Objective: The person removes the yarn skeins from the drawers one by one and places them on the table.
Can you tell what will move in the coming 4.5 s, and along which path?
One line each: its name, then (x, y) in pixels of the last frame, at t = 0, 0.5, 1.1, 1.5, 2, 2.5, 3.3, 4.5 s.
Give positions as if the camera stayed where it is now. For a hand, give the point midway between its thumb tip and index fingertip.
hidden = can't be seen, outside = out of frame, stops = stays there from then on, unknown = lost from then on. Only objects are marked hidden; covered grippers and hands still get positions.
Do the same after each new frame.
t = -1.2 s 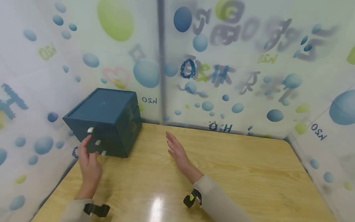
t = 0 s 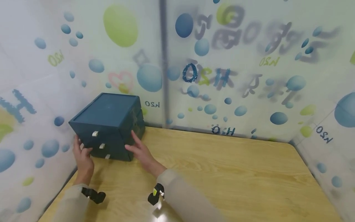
blue three-drawer cabinet: (109, 126) (115, 127) (125, 129) (136, 129) (151, 129) (160, 130) (179, 132) (207, 131)
blue drawer with white pull tab: (95, 132) (104, 133) (118, 136) (133, 136) (150, 136) (159, 137) (180, 139) (207, 138)
left hand: (79, 141) (84, 142) (96, 147) (111, 146) (126, 144) (137, 144) (155, 143) (181, 140)
right hand: (126, 137) (129, 140) (140, 146) (154, 146) (170, 145) (180, 148) (198, 144) (223, 145)

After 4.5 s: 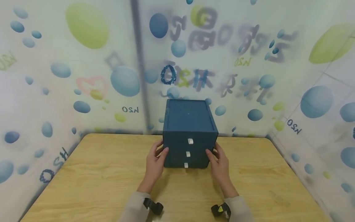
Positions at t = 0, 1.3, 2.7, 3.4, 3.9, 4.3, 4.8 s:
left hand: (163, 144) (166, 141) (187, 147) (190, 140) (195, 139) (194, 140) (194, 144)
right hand: (207, 146) (211, 143) (213, 115) stops

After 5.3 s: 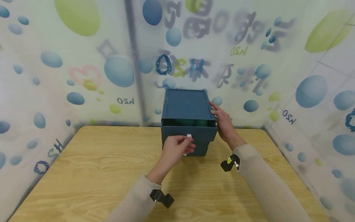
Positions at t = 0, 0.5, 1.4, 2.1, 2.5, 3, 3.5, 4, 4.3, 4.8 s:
blue drawer with white pull tab: (189, 131) (190, 134) (191, 138) (191, 141) (192, 142) stops
left hand: (190, 139) (191, 145) (192, 153) (193, 157) (194, 160) (194, 162) (194, 162) (195, 165) (192, 167) (185, 139)

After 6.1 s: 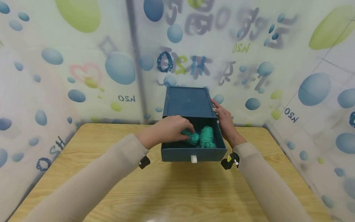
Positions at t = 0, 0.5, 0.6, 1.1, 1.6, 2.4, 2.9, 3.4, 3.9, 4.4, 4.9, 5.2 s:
oval teal yarn skein: (190, 137) (188, 140) (188, 139) (186, 132) (176, 121) (155, 116) (148, 123) (146, 131) (151, 138) (152, 141) (155, 143) (157, 140)
left hand: (189, 137) (187, 137) (187, 136) (187, 126) (173, 114) (149, 110) (142, 118) (142, 126) (146, 133) (147, 137) (149, 138) (149, 132)

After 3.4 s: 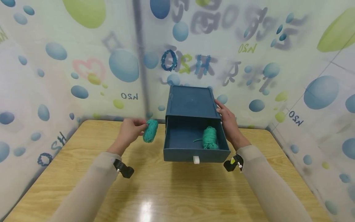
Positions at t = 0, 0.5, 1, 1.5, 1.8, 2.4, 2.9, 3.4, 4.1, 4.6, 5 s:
oval teal yarn skein: (150, 131) (155, 137) (156, 141) (159, 142) stops
left hand: (144, 125) (149, 131) (150, 135) (151, 136) (151, 131) (162, 112) (187, 118) (204, 127) (210, 134) (208, 139) (206, 142)

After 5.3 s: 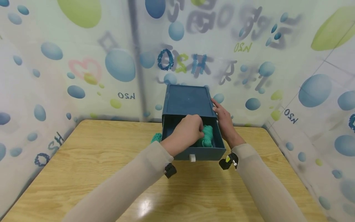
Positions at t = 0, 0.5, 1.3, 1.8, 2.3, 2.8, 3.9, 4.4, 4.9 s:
teal yarn skein with loose end: (207, 136) (201, 128) (180, 120) (159, 118) (146, 124) (143, 131) (147, 142) stops
left hand: (199, 136) (195, 125) (172, 116) (150, 115) (137, 123) (136, 128) (141, 139) (140, 139) (137, 137)

